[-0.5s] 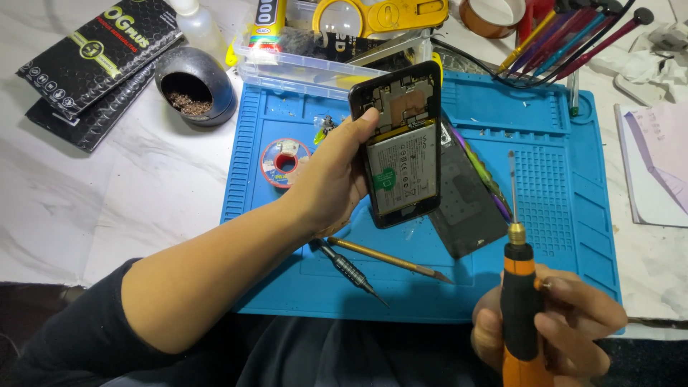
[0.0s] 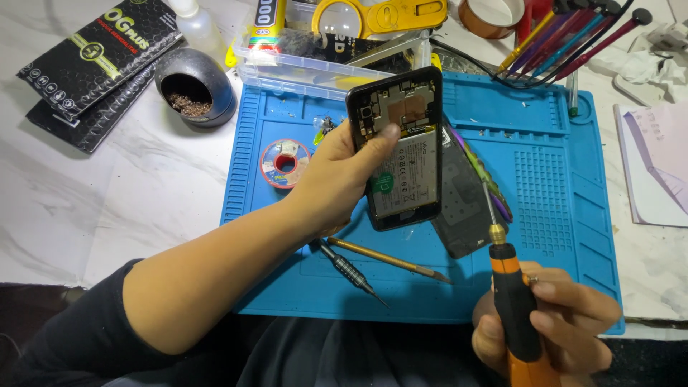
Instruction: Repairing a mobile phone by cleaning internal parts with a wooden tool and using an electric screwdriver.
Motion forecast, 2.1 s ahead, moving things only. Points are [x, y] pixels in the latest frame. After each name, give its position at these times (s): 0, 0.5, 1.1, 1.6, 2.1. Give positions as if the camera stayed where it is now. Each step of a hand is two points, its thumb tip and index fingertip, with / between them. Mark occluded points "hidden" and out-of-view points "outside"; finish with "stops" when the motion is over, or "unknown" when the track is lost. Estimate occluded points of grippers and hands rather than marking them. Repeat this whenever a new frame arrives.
opened smartphone with exposed battery: [399, 148] [390, 154] [392, 170] [394, 183] [386, 163]
orange and black electric screwdriver: [517, 312] [515, 298] [548, 290] [581, 293] [579, 288]
gray metal precision screwdriver: [349, 270] [349, 270] [349, 270] [326, 303] [323, 310]
gold-handled craft knife: [387, 259] [387, 259] [387, 259] [381, 276] [384, 278]
left hand: [393, 133]/[409, 117] [407, 150]/[408, 126] [391, 132]/[395, 124] [396, 139]/[402, 125] [380, 123]/[386, 108]
right hand: [486, 314]/[525, 351] [497, 304]/[527, 290] [513, 268]/[576, 281] [556, 278]/[592, 266] [528, 262]/[582, 251]

